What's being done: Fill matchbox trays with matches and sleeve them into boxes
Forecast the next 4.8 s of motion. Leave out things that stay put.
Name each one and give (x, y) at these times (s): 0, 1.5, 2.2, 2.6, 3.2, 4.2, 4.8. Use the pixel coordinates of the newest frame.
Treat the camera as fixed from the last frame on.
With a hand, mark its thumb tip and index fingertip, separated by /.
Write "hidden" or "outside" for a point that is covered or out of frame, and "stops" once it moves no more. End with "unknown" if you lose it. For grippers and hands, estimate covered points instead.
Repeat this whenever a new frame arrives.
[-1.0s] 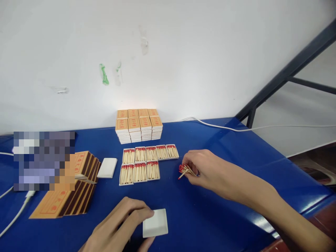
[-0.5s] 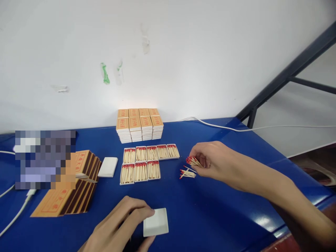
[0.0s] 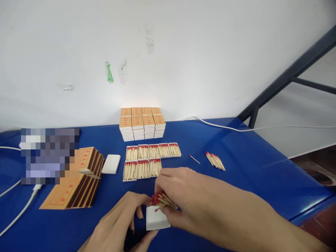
white matchbox tray: (158, 218) (156, 215) (158, 212) (159, 213) (158, 213) (159, 208) (157, 205)
large bunch of red-tipped matches: (164, 201) (156, 214) (157, 213) (159, 214) (157, 215) (159, 208) (157, 205)
left hand: (147, 222)/(150, 205) (151, 222)/(151, 199) (152, 219)/(160, 214) (148, 213)/(164, 205) (155, 218)/(161, 205) (151, 225)/(150, 190) (151, 220)/(147, 192)
right hand: (169, 208)/(168, 209) (162, 218)/(154, 212) (164, 216)/(155, 212) (169, 209)/(160, 213) (168, 215)/(160, 214) (167, 215)/(156, 194) (164, 211)/(158, 193)

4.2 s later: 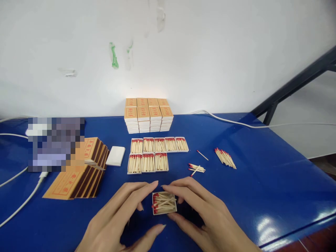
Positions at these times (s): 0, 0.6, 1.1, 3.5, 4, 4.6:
white matchbox tray: (164, 203) (162, 200) (161, 208) (156, 212) stops
large bunch of red-tipped matches: (164, 203) (162, 200) (161, 208) (156, 213) stops
left hand: (156, 219)/(156, 184) (155, 214)/(152, 186) (148, 211)/(154, 206) (152, 219)/(155, 206) (153, 217)/(162, 205) (153, 220)/(161, 205)
right hand: (172, 210)/(161, 189) (169, 206)/(164, 187) (166, 214)/(160, 194) (193, 204)/(182, 181) (203, 172)/(194, 171) (200, 170)/(196, 166)

